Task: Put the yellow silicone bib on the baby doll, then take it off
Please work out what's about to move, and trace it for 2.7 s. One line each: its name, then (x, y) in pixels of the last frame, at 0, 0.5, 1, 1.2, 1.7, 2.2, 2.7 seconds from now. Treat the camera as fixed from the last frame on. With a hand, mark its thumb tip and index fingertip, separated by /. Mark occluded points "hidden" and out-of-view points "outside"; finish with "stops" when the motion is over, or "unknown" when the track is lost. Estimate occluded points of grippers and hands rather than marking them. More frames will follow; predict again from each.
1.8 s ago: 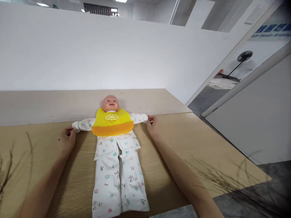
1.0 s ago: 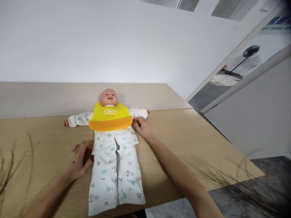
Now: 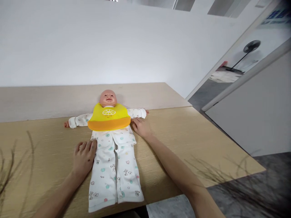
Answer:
left hand: (93, 147)/(96, 141) (94, 146)/(98, 141) (88, 152)/(91, 144) (89, 152)/(90, 148) (88, 153)/(89, 156) (90, 152)/(87, 158) (88, 136)/(87, 128)
right hand: (134, 123)/(131, 122) (134, 123)/(131, 123) (133, 124)/(131, 123) (132, 124)/(131, 125) (132, 123)/(131, 124) (131, 123)/(132, 119) (127, 125)/(124, 118)

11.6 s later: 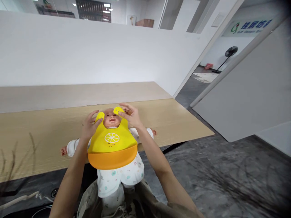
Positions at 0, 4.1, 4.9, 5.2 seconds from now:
yellow silicone bib: (112, 142) (167, 120) stops
right hand: (118, 113)/(119, 108) (186, 122)/(188, 121) stops

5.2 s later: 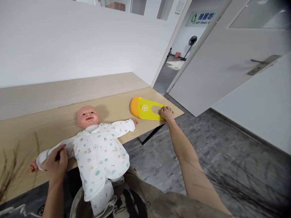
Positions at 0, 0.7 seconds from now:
right hand: (163, 109)/(163, 108) (167, 112)/(171, 109)

